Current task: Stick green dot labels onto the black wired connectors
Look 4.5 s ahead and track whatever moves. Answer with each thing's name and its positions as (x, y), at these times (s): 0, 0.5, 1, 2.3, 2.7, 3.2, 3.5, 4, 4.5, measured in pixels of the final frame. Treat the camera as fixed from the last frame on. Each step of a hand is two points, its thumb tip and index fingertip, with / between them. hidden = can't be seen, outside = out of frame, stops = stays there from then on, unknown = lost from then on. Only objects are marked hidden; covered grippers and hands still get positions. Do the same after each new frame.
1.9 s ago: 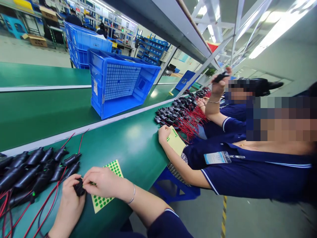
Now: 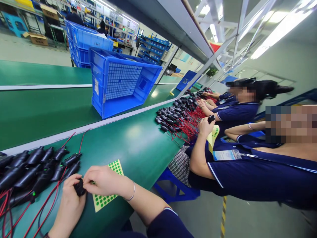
black wired connector: (80, 187) (79, 187) (80, 186) (78, 187) (77, 188) (76, 186) (77, 186) (28, 184) hidden
left hand: (83, 184)/(80, 183) (82, 184)/(79, 182) (82, 185)/(79, 181) (81, 185)/(77, 181) (81, 185)/(77, 180) (86, 180)/(78, 182) (88, 178)/(80, 178) (48, 177)/(34, 167) unknown
right hand: (85, 185)/(86, 188) (86, 184)/(84, 187) (85, 186)/(84, 188) (84, 185)/(83, 186) (83, 187)/(83, 187) (85, 174)/(89, 171) (94, 161)/(95, 164) (99, 161)/(99, 164) (95, 165)/(95, 168)

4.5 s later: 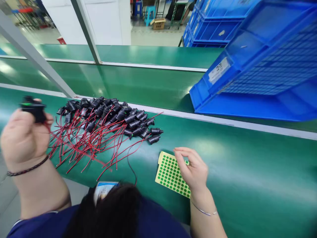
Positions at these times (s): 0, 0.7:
black wired connector: (33, 110) (96, 117)
left hand: (32, 110)/(40, 103) (96, 117)/(96, 113)

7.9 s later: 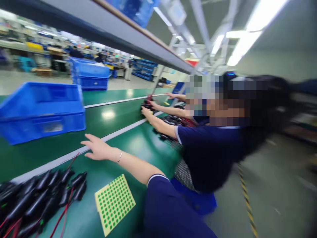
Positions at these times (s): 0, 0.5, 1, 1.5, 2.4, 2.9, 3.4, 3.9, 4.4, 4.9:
black wired connector: hidden hidden hidden (114, 130) (88, 175) (91, 179) (90, 180) (94, 181) stops
right hand: (84, 155)/(80, 143) (142, 172)/(143, 162) (133, 172)/(131, 165) (112, 132)/(113, 130) (100, 171)/(99, 172) (109, 186)/(108, 184) (106, 183)/(107, 186) (100, 181)/(101, 180) (99, 181)/(102, 175) (99, 182)/(103, 176)

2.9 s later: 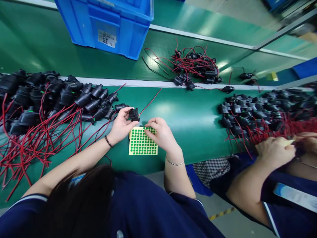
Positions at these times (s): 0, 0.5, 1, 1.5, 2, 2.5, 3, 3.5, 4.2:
black wired connector: (134, 115) (133, 115) (135, 118) (136, 120) (136, 120) (136, 121) (136, 122) (134, 121) (135, 124)
left hand: (139, 123)/(132, 110) (137, 122)/(133, 112) (136, 123)/(135, 113) (136, 124)/(137, 115) (137, 125)/(138, 117) (136, 124)/(138, 119) (136, 123)/(139, 120) (135, 124)/(136, 116) (134, 124)/(138, 120)
right hand: (145, 129)/(144, 127) (146, 127)/(146, 129) (142, 122)/(143, 122) (142, 121)/(145, 118) (141, 122)/(147, 120) (140, 123)/(143, 120) (140, 124)/(141, 122) (141, 125)/(141, 122) (142, 126)/(138, 127)

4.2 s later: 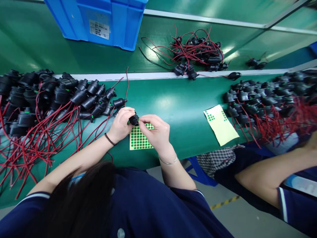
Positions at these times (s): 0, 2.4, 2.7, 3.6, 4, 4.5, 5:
black wired connector: (134, 120) hidden (110, 108) hidden hidden hidden hidden
black wired connector: (180, 68) (177, 68) (163, 81) (140, 105) (127, 118) (124, 125) (125, 129)
right hand: (141, 121)/(138, 122) (178, 71)/(179, 70) (168, 84)/(171, 82) (148, 122)/(146, 121) (147, 122)/(147, 124) (135, 127)/(139, 125) (132, 131)/(137, 126)

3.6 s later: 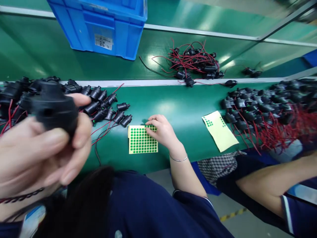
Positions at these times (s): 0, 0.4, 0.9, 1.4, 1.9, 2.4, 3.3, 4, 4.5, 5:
black wired connector: (140, 109) (127, 122) (123, 129) (124, 133) (125, 134) (127, 135) (125, 136) (125, 137) (126, 139) (123, 137)
right hand: (147, 127)/(146, 126) (147, 126)/(146, 129) (135, 131)/(138, 129) (132, 134)/(136, 130) (130, 136)/(138, 132) (131, 137)/(137, 133) (130, 137)/(132, 134) (135, 138)/(133, 140) (134, 139)/(131, 140) (132, 140)/(128, 141)

